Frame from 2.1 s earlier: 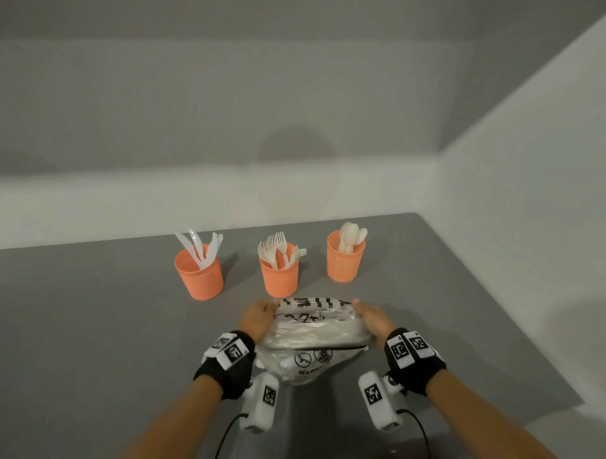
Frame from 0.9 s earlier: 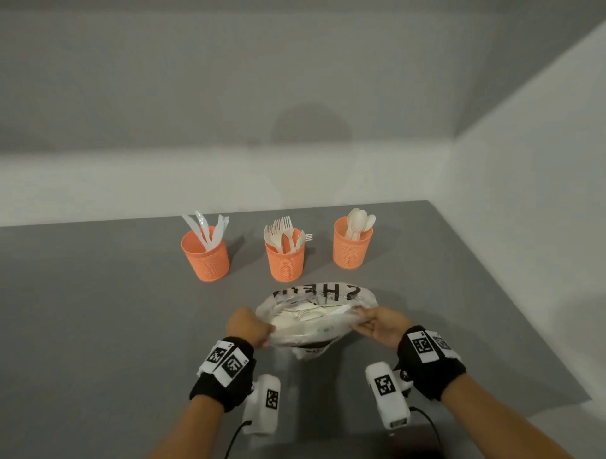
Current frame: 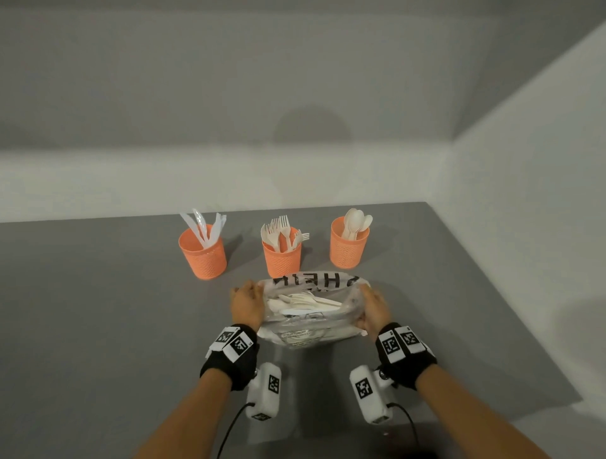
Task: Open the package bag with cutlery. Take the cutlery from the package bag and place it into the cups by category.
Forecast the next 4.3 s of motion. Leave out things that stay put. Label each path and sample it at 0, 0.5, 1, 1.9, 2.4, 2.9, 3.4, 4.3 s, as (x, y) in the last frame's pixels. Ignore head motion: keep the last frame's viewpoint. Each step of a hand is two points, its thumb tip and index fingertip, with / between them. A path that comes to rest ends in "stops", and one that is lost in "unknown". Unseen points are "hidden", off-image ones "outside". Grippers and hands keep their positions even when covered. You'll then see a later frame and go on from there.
clear plastic package bag: (312, 309) (314, 314) (320, 313) (435, 310) (428, 312) (427, 315) (431, 317) (438, 317)
left hand: (259, 282)/(260, 296) (255, 286)/(261, 285) (275, 311)/(285, 295) (379, 284)/(395, 268) (373, 287)/(381, 270) (373, 287)/(379, 270) (373, 287)/(381, 272) (381, 289)/(384, 273)
right hand: (359, 284)/(353, 290) (361, 295)/(363, 292) (355, 329)/(350, 296) (423, 309)/(429, 310) (406, 318)/(413, 302) (404, 319)/(409, 302) (406, 323)/(413, 307) (414, 312)/(423, 298)

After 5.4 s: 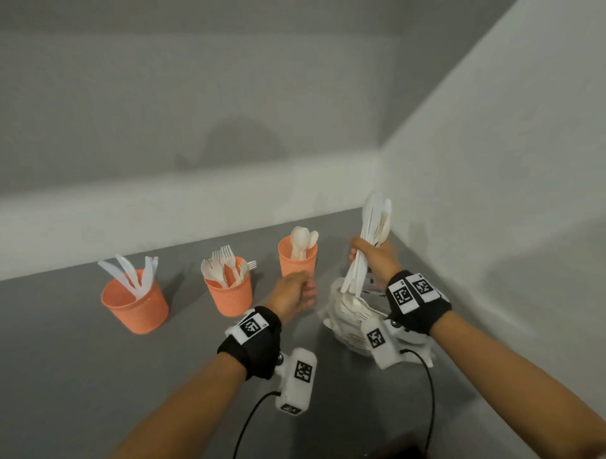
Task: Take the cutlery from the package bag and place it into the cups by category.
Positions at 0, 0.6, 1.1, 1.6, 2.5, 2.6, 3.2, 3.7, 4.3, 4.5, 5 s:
bundle of white plastic cutlery: (367, 244) (218, 276) (222, 268) (221, 276) (228, 275) (228, 275) (219, 287) (224, 285) (217, 294) (219, 289) (212, 281)
pair of white plastic knives: hidden hidden hidden hidden hidden hidden hidden (140, 280) (167, 290) (116, 266) (122, 274)
left hand: (308, 272)/(315, 280) (218, 306)/(228, 306) (200, 300)/(222, 297) (246, 305)/(244, 305) (212, 260)/(209, 255) (214, 262)/(208, 260) (203, 253)/(197, 258) (130, 242)/(141, 243) (171, 269)/(184, 272) (101, 239)/(107, 235) (113, 259)/(123, 258)
right hand: (350, 243)/(354, 246) (187, 283)/(201, 275) (198, 263)/(202, 270) (198, 280)/(198, 283) (203, 282)/(207, 286) (202, 285)/(206, 282) (199, 273)/(200, 292) (205, 278)/(208, 286) (199, 295)/(196, 305) (197, 292)/(200, 294) (191, 278)/(198, 284)

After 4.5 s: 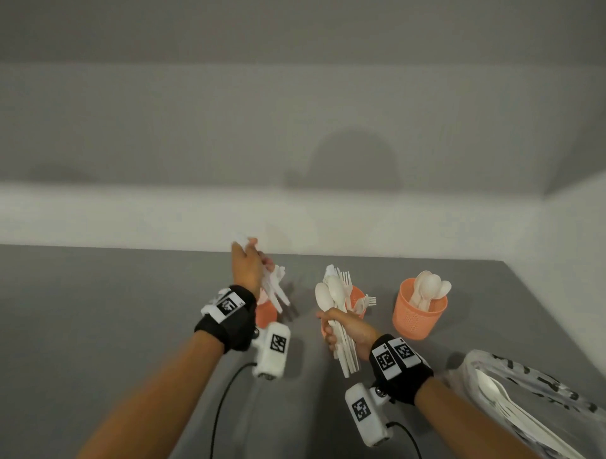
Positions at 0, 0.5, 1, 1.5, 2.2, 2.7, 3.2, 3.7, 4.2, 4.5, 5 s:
bundle of white plastic cutlery: (338, 320) (334, 309) (321, 319) (329, 305) (329, 308) (335, 311) (337, 312) (330, 300) (335, 299) (327, 302) (325, 286)
pair of white plastic knives: (263, 275) (258, 278) (242, 278) hidden hidden hidden hidden hidden hidden hidden hidden
bunch of white plastic knives: hidden hidden hidden hidden (313, 282) (307, 282) (296, 271) (233, 259) (253, 276) (248, 278) (248, 278)
left hand: (250, 243)/(256, 241) (250, 261)/(256, 261) (334, 292)/(336, 295) (343, 276)/(340, 282) (309, 257)/(308, 261) (285, 242)/(289, 250) (279, 240)/(285, 242) (226, 227)/(219, 212) (257, 269)/(252, 259) (325, 275)/(309, 266) (336, 266)/(328, 270)
right hand: (317, 316)/(319, 320) (313, 300)/(321, 309) (304, 318)/(316, 328) (309, 316)/(308, 307) (308, 316)/(304, 311) (314, 301)/(302, 303) (315, 301)/(306, 307) (311, 295)/(319, 309) (316, 293)/(315, 304) (305, 301)/(307, 307) (316, 298)/(318, 302)

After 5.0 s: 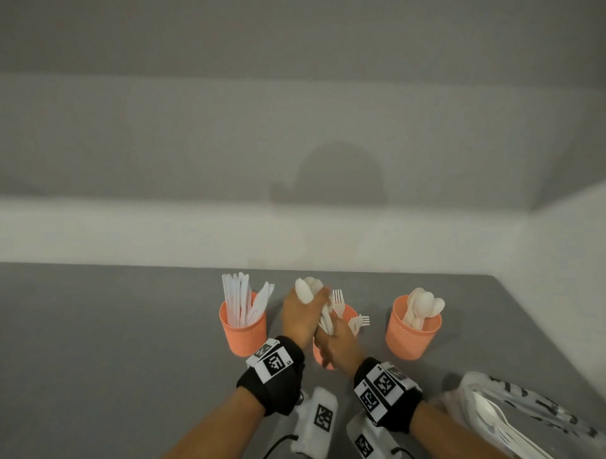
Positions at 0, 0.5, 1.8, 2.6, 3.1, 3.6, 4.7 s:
bundle of white plastic cutlery: (317, 308) (337, 324) (333, 323) (342, 320) (402, 302) (434, 284) hidden
bunch of white plastic forks: hidden hidden (293, 298) (313, 312) (286, 309) (322, 287) hidden
left hand: (328, 287)/(320, 290) (322, 288)/(321, 278) (304, 293)/(307, 290) (325, 300)/(325, 301) (291, 271)/(296, 296) (326, 263)/(335, 288) (369, 289)/(345, 265)
right hand: (308, 320)/(310, 326) (329, 302)/(318, 329) (326, 310)/(314, 322) (334, 309)/(324, 325) (382, 298)/(387, 310) (416, 272)/(420, 289) (403, 284)/(407, 268)

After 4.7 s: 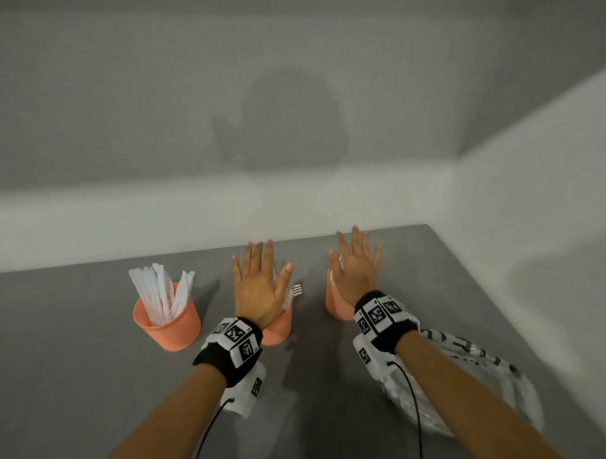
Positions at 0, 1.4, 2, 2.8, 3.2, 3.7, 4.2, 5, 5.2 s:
clear plastic package bag: (469, 381) (467, 409) (471, 424) (477, 448) (471, 444) stops
bundle of white plastic cutlery: hidden (420, 364) (422, 368) (430, 358) (447, 312) (297, 293) (240, 292) (270, 304) (272, 306)
left hand: (289, 265)/(270, 239) (391, 362)/(402, 336) (392, 363)/(402, 338) (393, 355)/(397, 336) (366, 316)/(378, 319) (260, 314)/(296, 322) (245, 296)/(236, 291) (238, 269)/(234, 265) (240, 272)/(236, 276)
right hand: (332, 251)/(337, 232) (436, 393)/(434, 365) (436, 405)/(433, 382) (427, 385)/(425, 364) (423, 312)/(432, 318) (274, 296)/(280, 287) (229, 306)/(218, 308) (240, 308)/(250, 311) (243, 310)/(252, 318)

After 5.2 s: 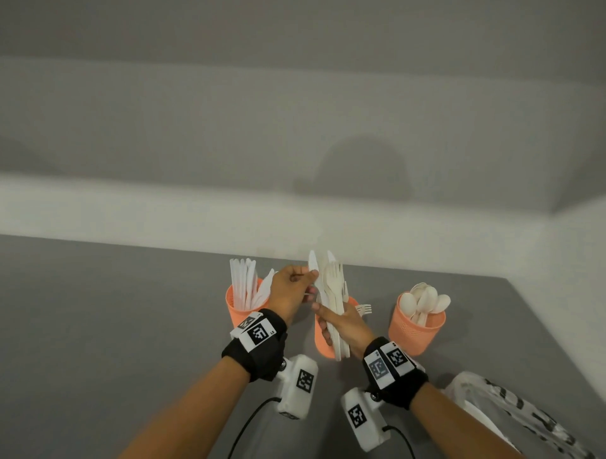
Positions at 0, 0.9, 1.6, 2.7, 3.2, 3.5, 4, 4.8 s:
bundle of white plastic cutlery: (335, 305) (343, 310) (330, 318) (330, 305) (331, 303) (334, 305) (343, 310) (356, 306)
few white plastic knives: (314, 270) (302, 278) (280, 262) (243, 276) (248, 283) stops
bunch of white plastic forks: hidden hidden hidden hidden hidden hidden (279, 281) (323, 303)
left hand: (314, 271)/(311, 273) (326, 263)/(326, 268) (271, 235)/(282, 243) (257, 277)/(257, 285) (323, 278)/(318, 266) (320, 268)/(317, 265) (283, 245)/(286, 250) (334, 286)/(331, 300)
right hand: (311, 302)/(316, 311) (322, 318)/(318, 323) (315, 328)/(306, 326) (313, 305)/(316, 311) (317, 307)/(320, 308) (319, 309)/(321, 308) (333, 294)/(321, 299) (344, 297)/(333, 314)

